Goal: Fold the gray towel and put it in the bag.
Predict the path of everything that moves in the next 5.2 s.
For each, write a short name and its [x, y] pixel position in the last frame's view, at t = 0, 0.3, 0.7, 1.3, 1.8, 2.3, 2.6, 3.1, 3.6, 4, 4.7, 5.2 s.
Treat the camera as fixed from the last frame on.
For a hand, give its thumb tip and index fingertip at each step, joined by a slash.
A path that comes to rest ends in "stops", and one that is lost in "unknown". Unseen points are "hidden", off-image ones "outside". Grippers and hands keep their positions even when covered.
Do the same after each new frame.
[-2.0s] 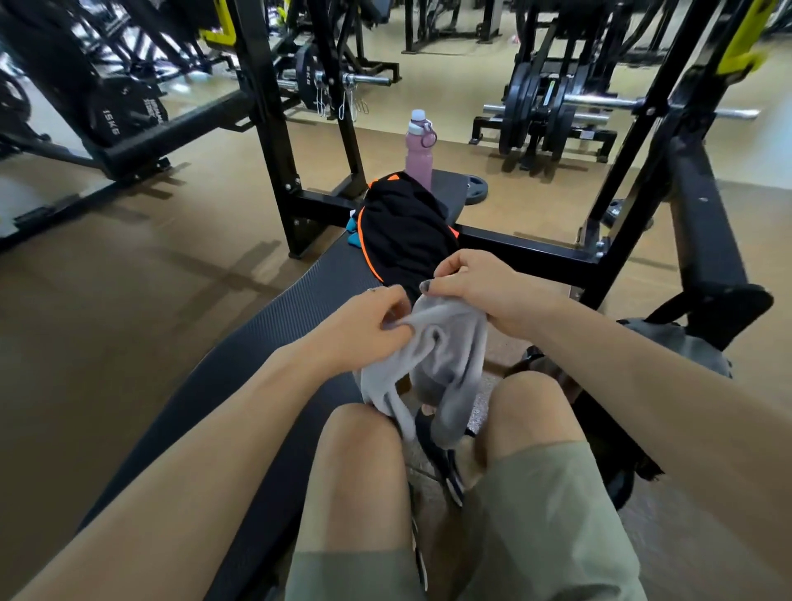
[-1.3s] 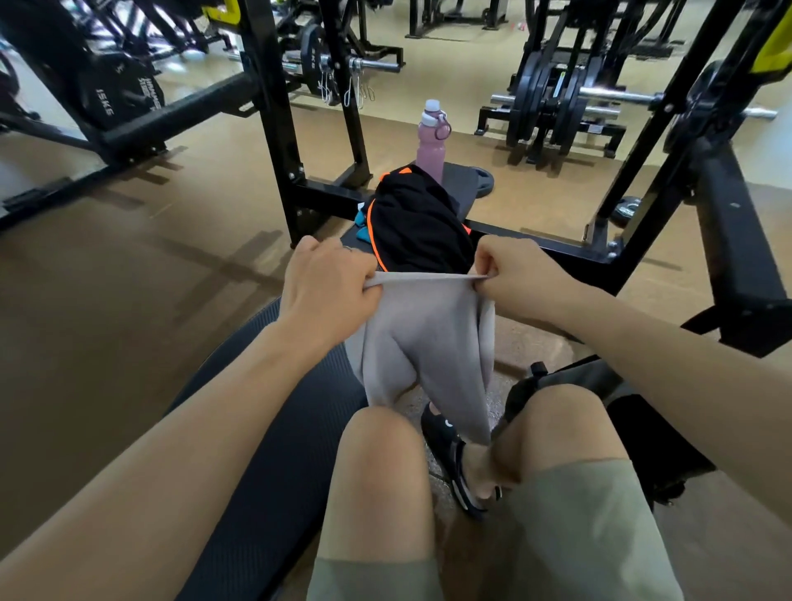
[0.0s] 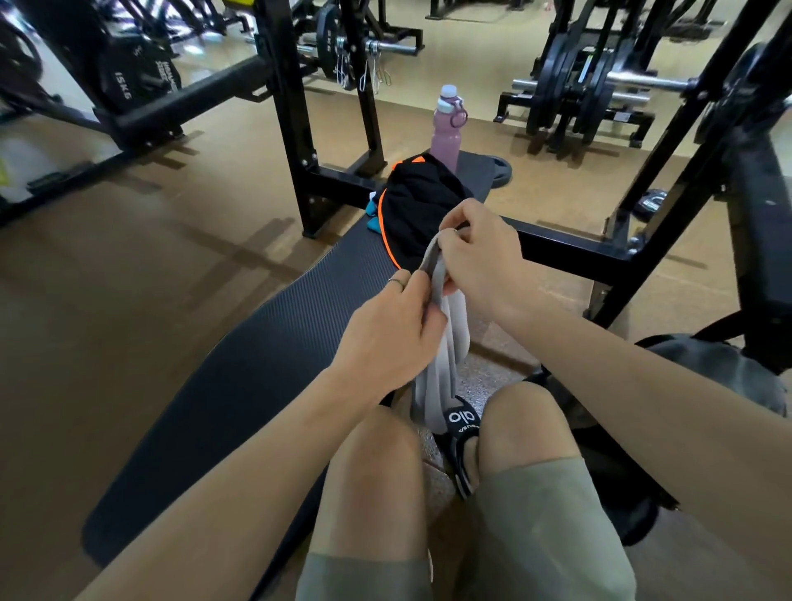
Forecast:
gray towel: [443, 337] [443, 297] [423, 299] [372, 337] [383, 358] [375, 364] [379, 365] [387, 357] [387, 351] [390, 351] [390, 316] [388, 309]
left hand: [442, 308]/[424, 298] [420, 308]/[417, 287] [337, 316]/[347, 292] [383, 256]/[374, 254] [381, 290]/[369, 289] [385, 292]/[373, 294] [382, 297]/[371, 294] [384, 289]/[369, 286] [365, 294]/[361, 288] [373, 312]/[371, 314] [298, 353]/[307, 348] [266, 311]/[275, 303]
right hand: [456, 235]/[443, 232] [464, 204]/[450, 203] [536, 212]/[530, 218] [403, 296]/[387, 258] [397, 299]/[386, 286] [388, 313]/[380, 289] [390, 305]/[388, 302] [403, 305]/[393, 291] [392, 291]/[379, 284] [391, 265]/[378, 262] [461, 203]/[440, 195] [499, 211]/[486, 206]

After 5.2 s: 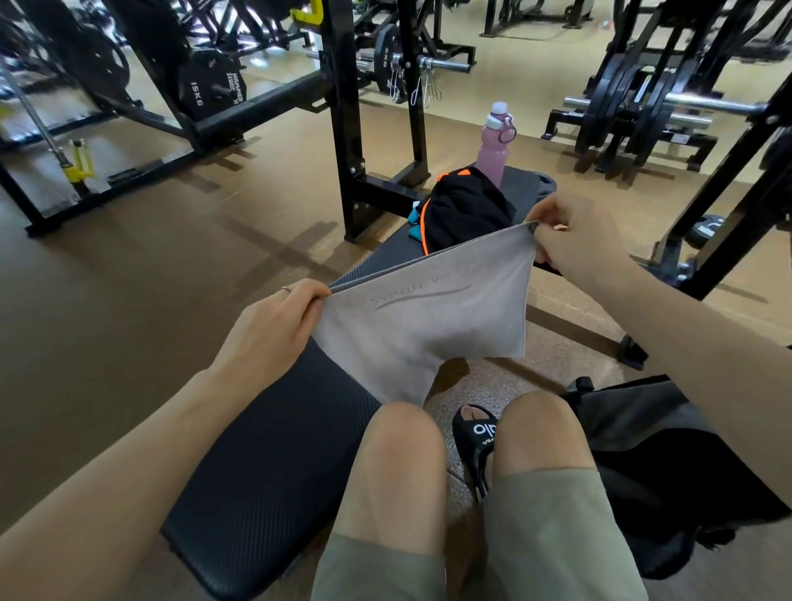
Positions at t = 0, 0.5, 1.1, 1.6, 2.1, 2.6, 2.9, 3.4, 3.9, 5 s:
gray towel: [427, 310] [415, 288] [414, 313] [407, 349] [321, 340] [273, 305] [311, 360] [316, 378] [312, 381] [333, 377]
left hand: [316, 302]/[324, 295] [288, 269]/[301, 262] [279, 273]/[293, 259] [260, 299]/[268, 283] [182, 302]/[190, 295] [198, 373]/[201, 374] [280, 478]/[283, 472] [295, 504]/[304, 496] [295, 476]/[288, 475] [231, 344]/[239, 339]
right hand: [542, 225]/[529, 219] [550, 222]/[534, 211] [552, 221]/[541, 219] [536, 243]/[526, 244] [408, 233]/[400, 235] [385, 279]/[378, 280] [425, 352]/[417, 351] [440, 385]/[420, 371] [304, 488]/[299, 477] [391, 410]/[388, 409]

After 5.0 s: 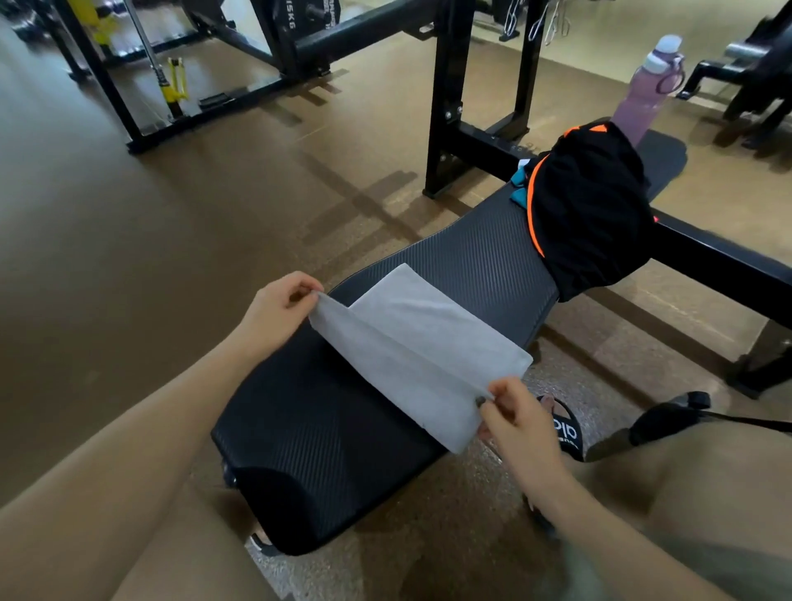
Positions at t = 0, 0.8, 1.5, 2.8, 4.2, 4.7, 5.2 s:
gray towel: [418, 353] [443, 339] [445, 341] [434, 355] [423, 345] [423, 344] [418, 333]
left hand: [313, 296]/[322, 292] [401, 257]/[407, 261] [405, 258]/[409, 259] [429, 449]/[441, 422] [395, 368]/[389, 365] [418, 409]/[397, 377] [395, 355]/[394, 363]
right hand: [480, 404]/[480, 404] [524, 357]/[524, 360] [526, 348]/[529, 342] [494, 420]/[493, 369] [475, 363]/[478, 352] [477, 392]/[476, 375] [463, 328]/[469, 331]

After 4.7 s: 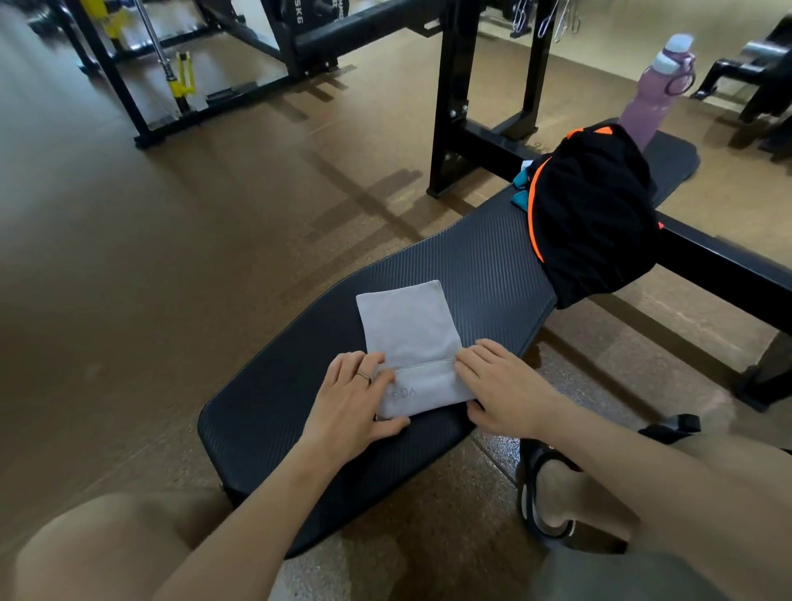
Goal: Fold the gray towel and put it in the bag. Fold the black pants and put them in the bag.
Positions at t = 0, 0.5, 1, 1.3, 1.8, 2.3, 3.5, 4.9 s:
gray towel: [413, 349] [408, 338] [406, 334] [405, 333] [402, 329] [406, 335] [539, 338] hidden
left hand: [405, 416]/[386, 383] [384, 361]/[383, 369] [377, 348]/[371, 324] [374, 348]/[381, 336] [395, 380]/[378, 340] [372, 331]/[369, 332] [513, 339]/[523, 313] outside
right hand: [467, 401]/[467, 382] [455, 335]/[461, 338] [448, 326]/[460, 328] [449, 323]/[462, 328] [440, 356]/[445, 345] [437, 322]/[441, 323] [542, 365]/[556, 335] [715, 554]/[709, 531]

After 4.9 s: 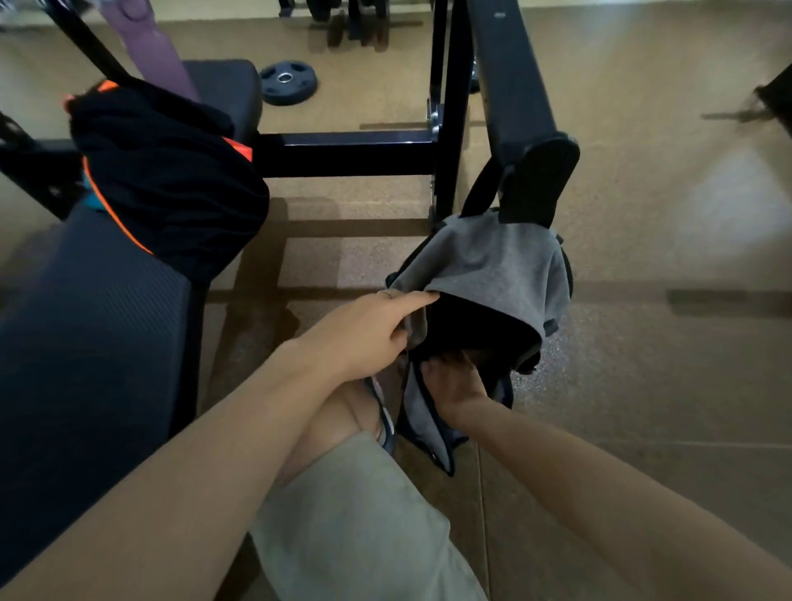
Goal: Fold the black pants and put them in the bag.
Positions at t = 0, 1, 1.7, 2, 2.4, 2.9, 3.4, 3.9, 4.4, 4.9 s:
black garment with orange stripes: [171, 176] [161, 166] [22, 314] [35, 431] [27, 505] [48, 523] [33, 543] outside outside outside
left hand: [401, 323]/[436, 286] [124, 352]/[97, 319] outside outside outside outside [23, 474]/outside outside outside outside
right hand: [436, 373]/[430, 358] [157, 265]/[173, 244] outside [64, 443]/[65, 403] outside/[4, 549] [107, 390]/[98, 362] [87, 364]/[89, 350] outside outside outside

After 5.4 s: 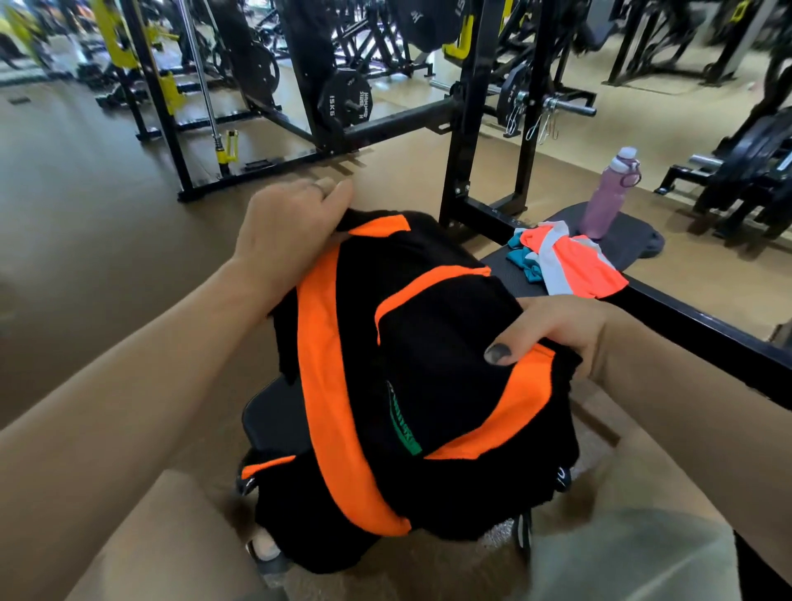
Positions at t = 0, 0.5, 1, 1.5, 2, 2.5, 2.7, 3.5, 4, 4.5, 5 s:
black garment with orange stripes: [415, 390] [405, 373] [448, 362] [435, 348] [422, 374] [418, 375] [405, 365] [399, 364] [394, 373] [396, 382] [390, 390]
left hand: [352, 221]/[325, 203] [360, 255]/[358, 243] [438, 266]/[438, 236] [416, 391]/[389, 369] [371, 367]/[361, 372] [359, 392]/[356, 394] [265, 360]/[261, 364] [250, 403]/[255, 399] [336, 508]/[325, 469] [292, 495]/[285, 499] [317, 488]/[298, 480]
right hand: [515, 389]/[457, 365] [485, 330]/[473, 309] [528, 307]/[538, 277] [441, 361]/[441, 342] [437, 396]/[434, 377] [426, 416]/[413, 387] [424, 415]/[413, 386] [419, 444]/[414, 444] [349, 498]/[344, 491] [361, 488]/[373, 493] [335, 529]/[333, 511]

